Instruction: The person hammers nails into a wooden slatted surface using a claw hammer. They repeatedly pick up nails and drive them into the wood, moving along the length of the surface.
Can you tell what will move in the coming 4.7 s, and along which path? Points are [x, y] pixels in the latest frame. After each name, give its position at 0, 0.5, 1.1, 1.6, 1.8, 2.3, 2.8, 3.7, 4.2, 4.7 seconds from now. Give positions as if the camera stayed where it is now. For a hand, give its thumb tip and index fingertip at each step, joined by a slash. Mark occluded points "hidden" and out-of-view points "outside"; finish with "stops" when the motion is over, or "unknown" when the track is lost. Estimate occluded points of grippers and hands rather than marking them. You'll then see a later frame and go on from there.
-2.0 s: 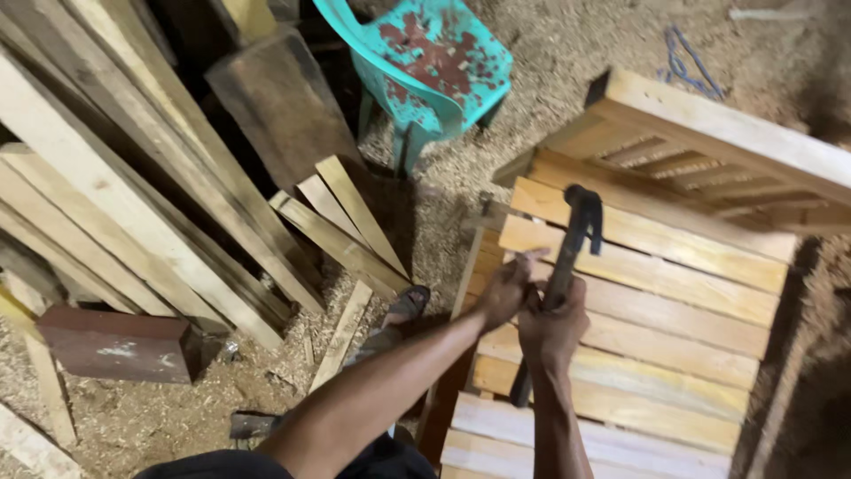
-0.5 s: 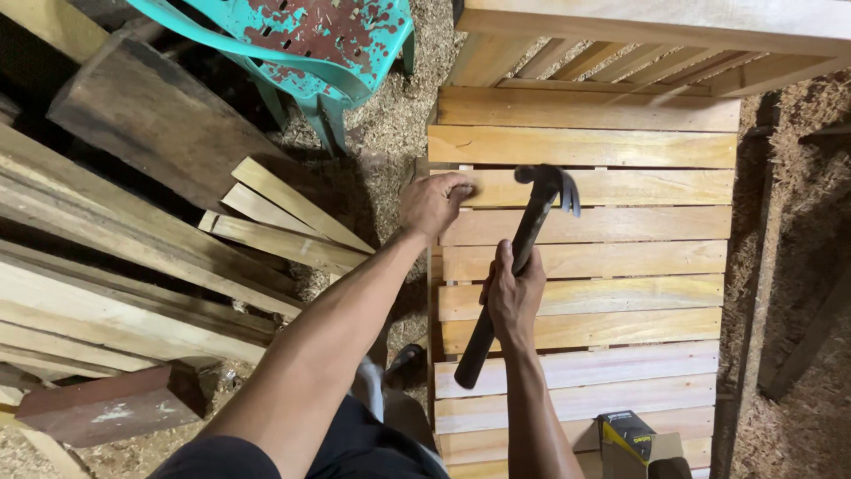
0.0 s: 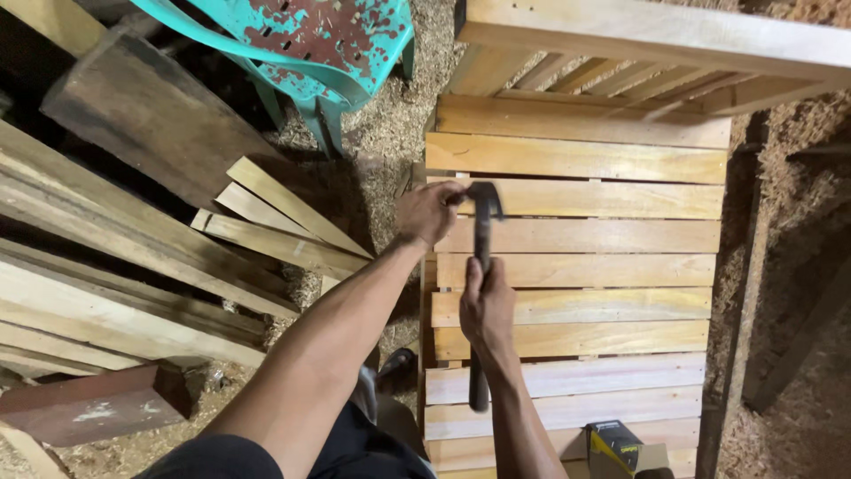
claw hammer: [481, 263] [492, 280] [486, 329] [510, 314] [501, 322] [477, 329] [477, 336] [473, 383] [478, 393] [479, 404]
small metal nail: hidden hidden hidden [447, 267] [443, 236] [448, 236] stops
small metal nail: hidden hidden hidden hidden hidden hidden hidden [437, 346] [436, 288] [444, 294]
left hand: [454, 192]/[462, 194] [419, 178]/[450, 190] [456, 297]/[470, 326] [443, 287]/[457, 295] [439, 261]/[444, 256] [445, 256]/[454, 251] [440, 255]/[451, 245] [431, 395]/[433, 389] [426, 317]/[430, 321] [447, 324]/[447, 320]
right hand: [478, 260]/[478, 275] [470, 282]/[476, 297] [454, 344]/[470, 346] [472, 317]/[486, 321] [469, 326]/[482, 333] [469, 337]/[462, 346] [466, 327]/[470, 333] [441, 400]/[458, 398] [452, 400]/[456, 408] [464, 422]/[465, 427]

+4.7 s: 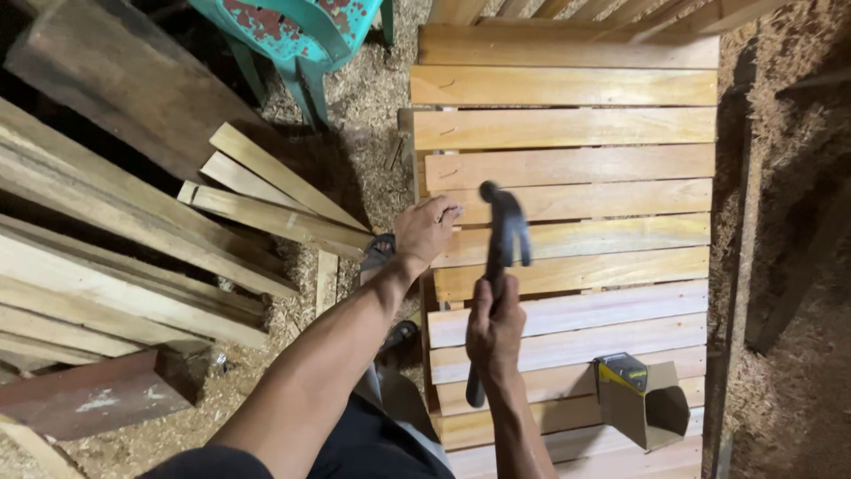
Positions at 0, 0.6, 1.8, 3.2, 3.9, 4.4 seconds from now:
claw hammer: [496, 266] [477, 263] [500, 365] [483, 323] [497, 327] [495, 351]
small metal nail: hidden hidden [464, 307] [455, 242] stops
left hand: [458, 208]/[457, 207] [442, 200]/[430, 208] [471, 339]/[475, 360] [457, 252]/[465, 248] [444, 237]/[433, 232] [416, 273]/[446, 278]
right hand: [482, 283]/[483, 291] [471, 267]/[473, 272] [469, 382]/[488, 380] [477, 327]/[474, 337] [492, 327]/[484, 343] [463, 360]/[479, 364]

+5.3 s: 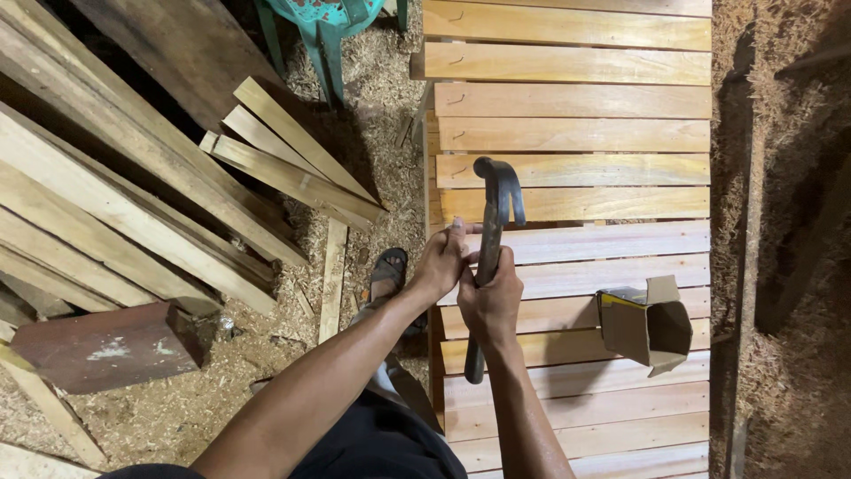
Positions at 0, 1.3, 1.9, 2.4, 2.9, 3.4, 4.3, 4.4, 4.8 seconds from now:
claw hammer: [489, 246] [505, 230] [533, 217] [507, 253] [500, 235] [503, 205] [509, 364] [514, 337] [514, 281]
small metal nail: hidden hidden [475, 239] [460, 209] stops
small metal nail: hidden hidden hidden hidden hidden hidden [474, 337] [474, 321] [457, 252]
left hand: [460, 220]/[484, 236] [462, 211]/[490, 225] [477, 230]/[479, 226] [462, 201]/[471, 200] [464, 193]/[456, 175] [451, 196]/[469, 194] [469, 358]/[473, 374] [475, 348]/[479, 343] [461, 259]/[466, 255]
right hand: [467, 264]/[480, 256] [478, 246]/[491, 243] [492, 222]/[505, 231] [495, 254]/[493, 268] [492, 252]/[488, 253] [470, 224]/[482, 215] [470, 369]/[487, 368] [478, 339]/[495, 338] [483, 282]/[494, 288]

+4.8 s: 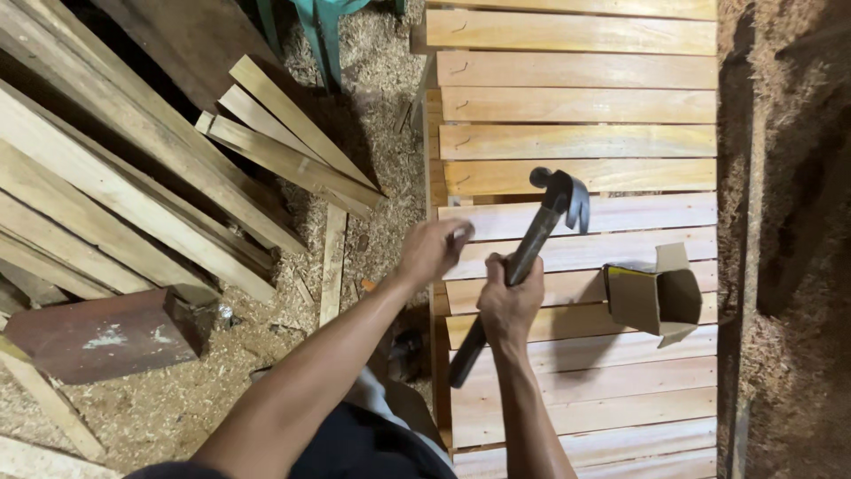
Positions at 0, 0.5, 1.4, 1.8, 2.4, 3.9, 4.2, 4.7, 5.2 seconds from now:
claw hammer: [527, 253] [512, 273] [506, 273] [501, 328] [536, 330] [510, 335] [516, 439] [522, 402] [515, 385]
small metal nail: hidden hidden hidden hidden hidden hidden hidden [476, 360] [467, 292]
left hand: [468, 234]/[473, 230] [467, 221]/[477, 217] [469, 258]/[493, 247] [476, 304]/[497, 311] [472, 285]/[472, 279] [486, 317]/[507, 312] [495, 409]/[507, 424] [477, 393]/[479, 388] [470, 312]/[475, 308]
right hand: [493, 255]/[504, 261] [500, 282]/[497, 292] [475, 286]/[490, 279] [478, 342]/[493, 341] [500, 327]/[509, 336] [484, 348]/[498, 342] [497, 456]/[514, 452] [488, 402]/[503, 408] [494, 385]/[496, 397]

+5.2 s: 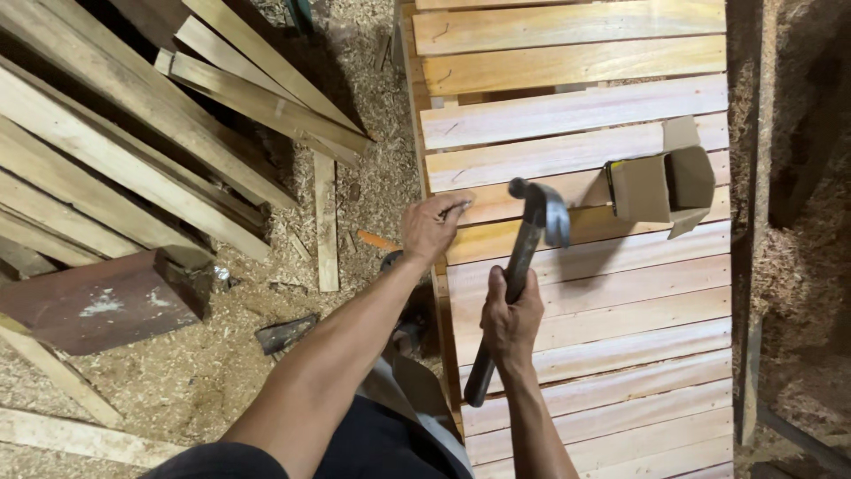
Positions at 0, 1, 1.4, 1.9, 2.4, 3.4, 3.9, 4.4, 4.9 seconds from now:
claw hammer: [519, 266] [502, 251] [496, 300] [527, 351] [546, 331] [538, 317] [498, 325] [519, 314] [528, 409]
small metal nail: hidden hidden hidden [482, 316] [488, 300] [468, 242] stops
left hand: [465, 206]/[470, 202] [444, 191]/[461, 188] [464, 268]/[494, 271] [482, 331]/[487, 352] [492, 328]/[494, 327] [472, 256]/[475, 250] [469, 261]/[480, 249] [462, 247]/[462, 245] [502, 371]/[523, 369]
right hand: [495, 268]/[498, 283] [481, 258]/[484, 266] [474, 318]/[487, 310] [489, 366]/[503, 364] [502, 343]/[518, 341] [519, 320]/[517, 329] [492, 325]/[493, 333] [498, 318]/[502, 326] [507, 425]/[518, 419]

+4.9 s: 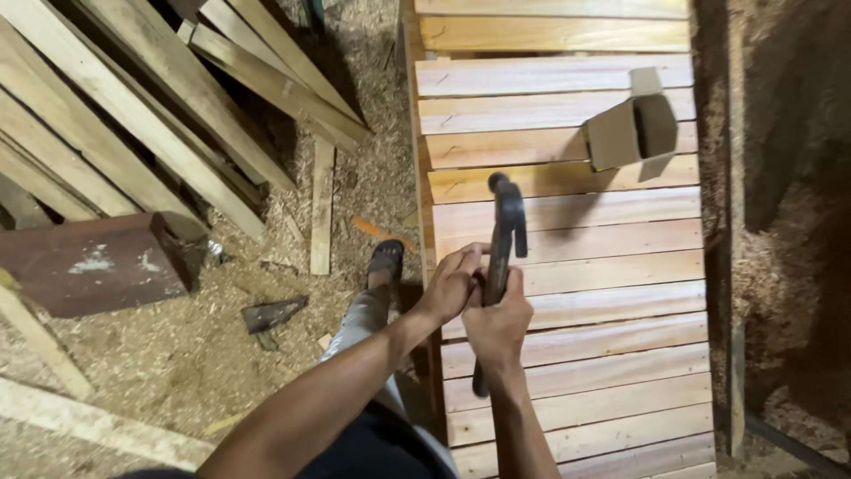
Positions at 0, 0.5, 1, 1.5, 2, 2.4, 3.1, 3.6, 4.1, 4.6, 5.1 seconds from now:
claw hammer: [497, 263] [497, 281] [522, 268] [521, 225] [515, 229] [489, 246] [516, 258] [496, 293] [512, 291] [515, 314] [540, 357]
small metal nail: hidden hidden hidden [469, 237] [463, 201] [463, 200] hidden hidden [462, 215] stops
small metal nail: hidden hidden hidden hidden hidden hidden hidden hidden [470, 306] [445, 270] [473, 266]
left hand: [476, 246]/[496, 251] [476, 266]/[492, 281] [473, 281]/[474, 268] [468, 235]/[473, 231] [461, 195]/[469, 189] [460, 193]/[467, 184] [458, 225]/[476, 222] [468, 279]/[494, 303] [467, 311]/[469, 303] [445, 278]/[446, 269] [473, 270]/[472, 261]
right hand: [477, 280]/[487, 274] [476, 303]/[484, 292] [487, 277]/[503, 276] [491, 228]/[501, 237] [506, 231]/[500, 244] [482, 247]/[484, 258] [482, 269]/[495, 264] [468, 308]/[478, 292] [475, 301]/[495, 301] [495, 308]/[494, 317] [529, 355]/[523, 367]

